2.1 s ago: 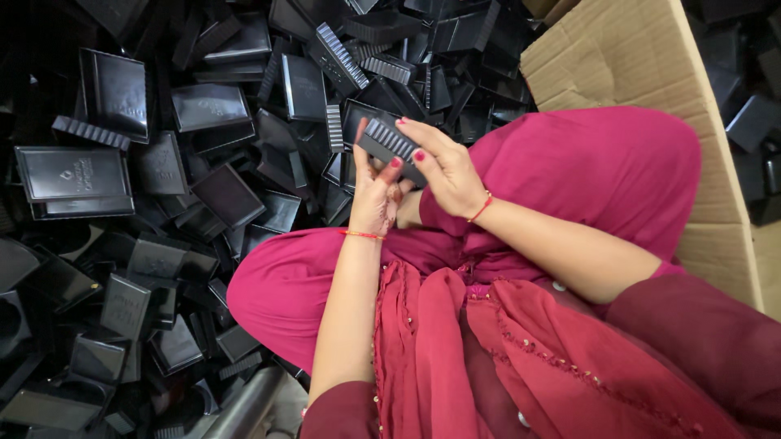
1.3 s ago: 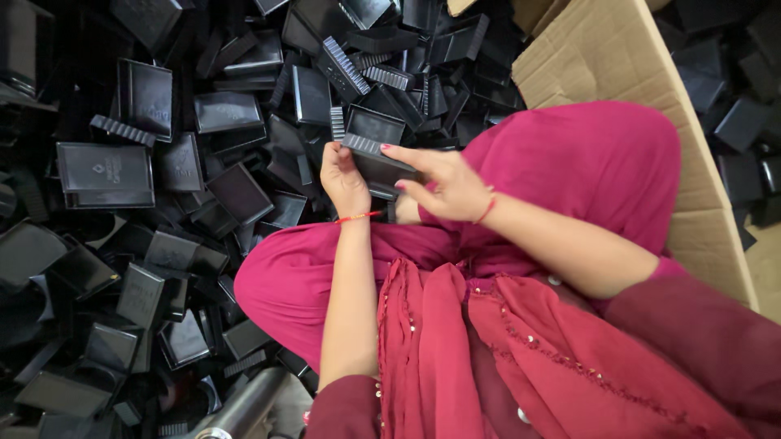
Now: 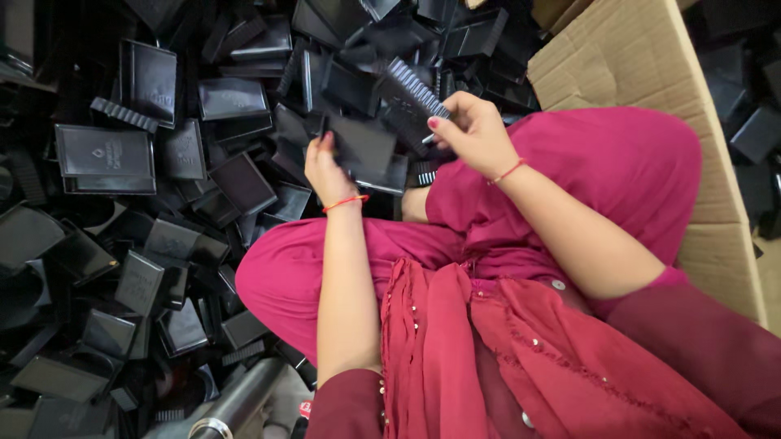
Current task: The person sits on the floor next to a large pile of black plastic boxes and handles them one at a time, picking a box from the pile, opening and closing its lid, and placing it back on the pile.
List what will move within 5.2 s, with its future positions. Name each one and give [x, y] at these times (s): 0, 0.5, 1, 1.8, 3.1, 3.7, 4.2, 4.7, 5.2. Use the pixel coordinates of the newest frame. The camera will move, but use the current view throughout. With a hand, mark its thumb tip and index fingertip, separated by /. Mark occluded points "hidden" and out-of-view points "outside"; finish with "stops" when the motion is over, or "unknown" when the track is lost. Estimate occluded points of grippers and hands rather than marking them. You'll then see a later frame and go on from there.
black plastic box tray: [360, 149] [290, 156] [318, 156] [393, 153] [714, 17] hidden hidden hidden hidden
ribbed black plastic box lid: hidden hidden [336, 51] [411, 136] [717, 11] hidden hidden hidden hidden
black plastic box tray: hidden hidden hidden [417, 111] [417, 111] [420, 111] [321, 152] [333, 151] [358, 136]
left hand: [328, 130]/[329, 125] [270, 178]/[258, 118] [279, 156]/[296, 139] [405, 164]/[400, 120] [313, 133]/[314, 136] [396, 142]/[385, 133] [318, 148]/[330, 129] [293, 169]/[332, 134] [319, 134]/[327, 103]
right hand: [435, 122]/[440, 121] [379, 137]/[373, 94] [348, 85]/[339, 72] [429, 168]/[409, 139] [652, 24]/outside [445, 100]/[449, 93] [357, 94]/[359, 92] [348, 97]/[345, 48] [400, 65]/[391, 43]

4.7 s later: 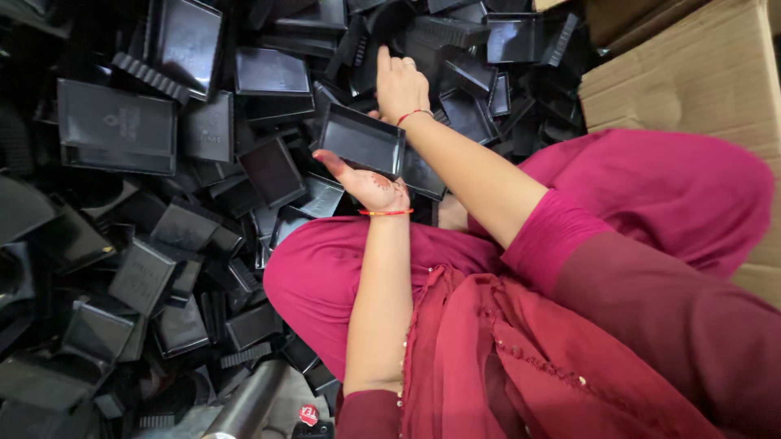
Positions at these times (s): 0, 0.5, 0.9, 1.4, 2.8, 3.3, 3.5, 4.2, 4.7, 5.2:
black plastic box tray: [361, 141] [389, 128] [440, 175] [441, 151] hidden hidden hidden hidden hidden hidden
black plastic box lid: hidden [419, 57] [452, 155] [459, 138] hidden hidden hidden hidden hidden hidden
black plastic box tray: hidden hidden hidden hidden [312, 127] [337, 115] [361, 121] [418, 148] [427, 150] [415, 167]
ribbed black plastic box lid: hidden hidden hidden hidden [456, 119] [427, 121] [429, 133] [453, 127] [438, 137] [424, 151]
left hand: [315, 155]/[359, 121] [349, 120]/[355, 87] [402, 135]/[426, 106] [439, 161]/[418, 108] [317, 124]/[272, 109] [337, 113]/[322, 109] [374, 125]/[367, 117] [417, 144]/[410, 109] [421, 141]/[411, 120] [379, 125]/[387, 131]
right hand: [373, 83]/[378, 30] [450, 59]/[443, 33] [459, 196]/[453, 134] [473, 171]/[459, 129] [532, 94]/[549, 48] [442, 142]/[444, 122] [463, 139]/[448, 98] [457, 141]/[447, 98] [449, 148]/[441, 116] [435, 180]/[419, 144]

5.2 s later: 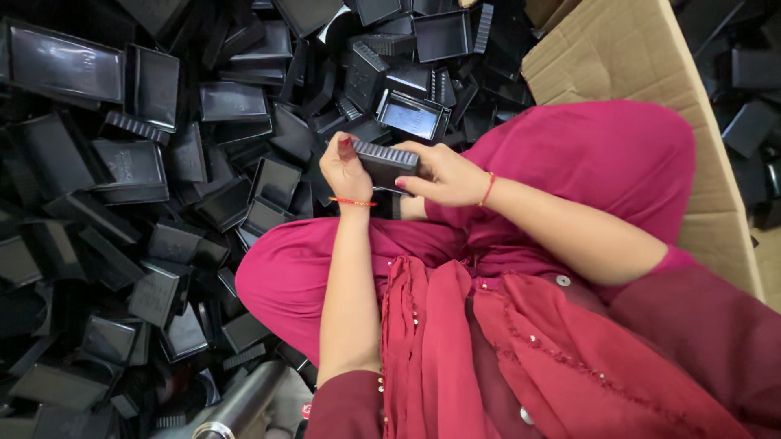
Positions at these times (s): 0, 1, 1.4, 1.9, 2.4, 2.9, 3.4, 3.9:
black plastic box tray: hidden [392, 173] [370, 148] [365, 149] [379, 154] [386, 158] [371, 165] hidden
ribbed black plastic box lid: [410, 116] [406, 114] [404, 113] [380, 130] [410, 123] [395, 150] [372, 151] hidden
left hand: [343, 138]/[358, 143] [388, 154]/[375, 138] [354, 141]/[341, 141] [341, 137]/[343, 118] [375, 155]/[359, 115] [392, 153]/[359, 120] [307, 133]/[346, 136] [283, 136]/[298, 139]
right hand: [396, 181]/[379, 150] [416, 144]/[426, 94] [412, 142]/[426, 90] [398, 174]/[386, 121] [405, 153]/[403, 101] [404, 179]/[389, 123] [402, 176]/[381, 152] [702, 2]/outside

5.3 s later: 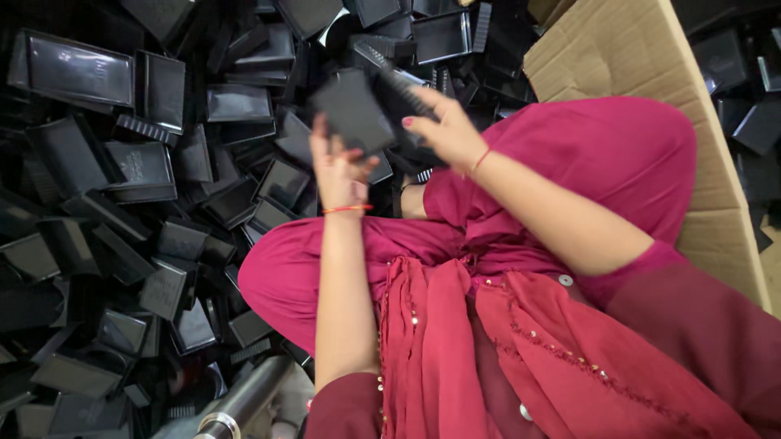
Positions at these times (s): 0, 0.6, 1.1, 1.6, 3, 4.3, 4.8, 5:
black plastic box tray: [354, 113] [375, 137] [377, 133] [377, 142] hidden hidden hidden hidden
ribbed black plastic box lid: [408, 98] [400, 124] [399, 123] [394, 135] hidden hidden hidden hidden
ribbed black plastic box tray: hidden hidden hidden hidden [367, 158] [356, 128] [279, 162] [286, 160]
left hand: [350, 151]/[323, 117] [383, 152]/[351, 112] [388, 155]/[361, 114] [384, 152]/[370, 124] [251, 154]/[254, 152] [360, 143]/[360, 126] [254, 170]/[257, 161] [267, 167]/[263, 163]
right hand: [408, 124]/[401, 94] [402, 147]/[396, 100] [399, 161]/[392, 119] [406, 150]/[389, 118] unknown

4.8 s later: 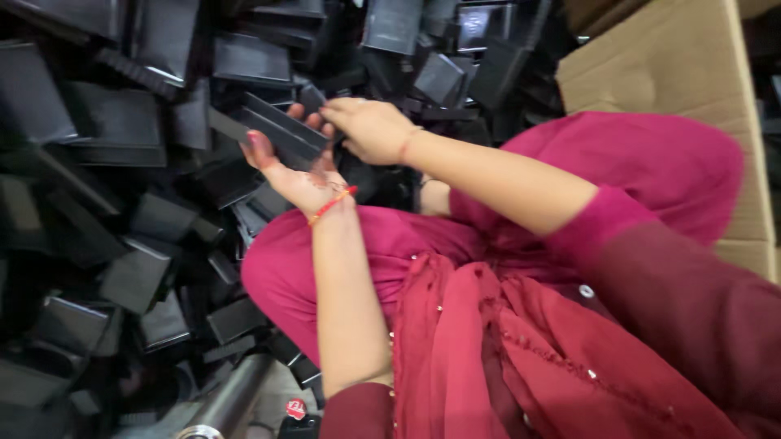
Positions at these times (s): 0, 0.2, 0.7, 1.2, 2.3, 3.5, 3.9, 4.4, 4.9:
ribbed black plastic box tray: [278, 132] [286, 130] [315, 107] [429, 137] [416, 135] hidden hidden hidden hidden
black plastic box lid: hidden hidden [389, 66] [457, 131] [422, 142] hidden hidden hidden hidden
ribbed black plastic box tray: hidden hidden hidden hidden hidden [287, 136] [425, 133] [384, 129] [411, 126]
left hand: [253, 138]/[251, 127] [269, 136]/[258, 131] [335, 106]/[293, 106] [440, 152]/[419, 88] [394, 125]/[389, 109] [325, 152]/[323, 144] [404, 131]/[391, 109] [345, 111]/[346, 92] [386, 99]/[381, 88]
right hand: [346, 139]/[322, 108] [321, 143]/[295, 100] [404, 117]/[369, 10] [460, 176]/[448, 104] [436, 172]/[431, 126] [529, 63]/[520, 60] [440, 133]/[447, 97] [367, 76]/[363, 60] [387, 44]/outside

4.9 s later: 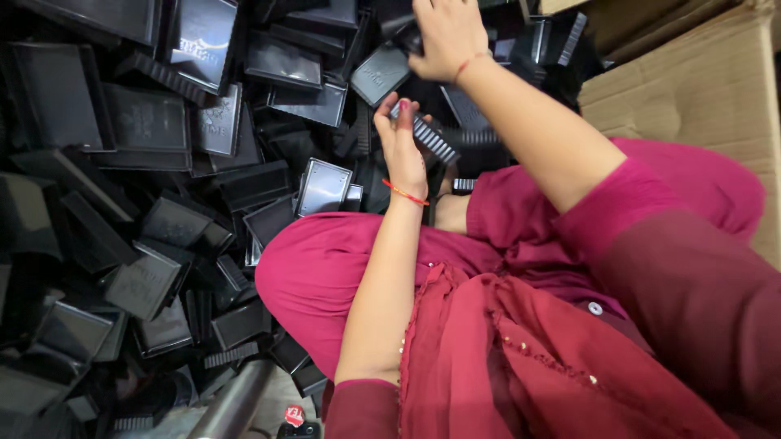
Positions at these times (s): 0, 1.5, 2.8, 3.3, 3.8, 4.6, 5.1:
ribbed black plastic box tray: [423, 134] [443, 158] [431, 175] [409, 173] hidden hidden hidden
black plastic box lid: [403, 29] [459, 161] [437, 156] [410, 181] hidden hidden hidden
black plastic box tray: hidden hidden [431, 127] [431, 127] [431, 127] [405, 135] [433, 119]
ribbed black plastic box lid: hidden hidden hidden hidden hidden [328, 135] [389, 147]
left hand: [401, 105]/[395, 93] [454, 169]/[433, 113] [420, 160]/[411, 118] [347, 130]/[381, 146] [260, 117]/[279, 123] [329, 169]/[323, 153] [364, 110]/[363, 100]
right hand: [405, 50]/[413, 2] [472, 173]/[461, 135] [451, 200]/[434, 147] [436, 205]/[427, 162] [640, 82]/[665, 74] [409, 173]/[421, 141] [419, 140]/[437, 95]

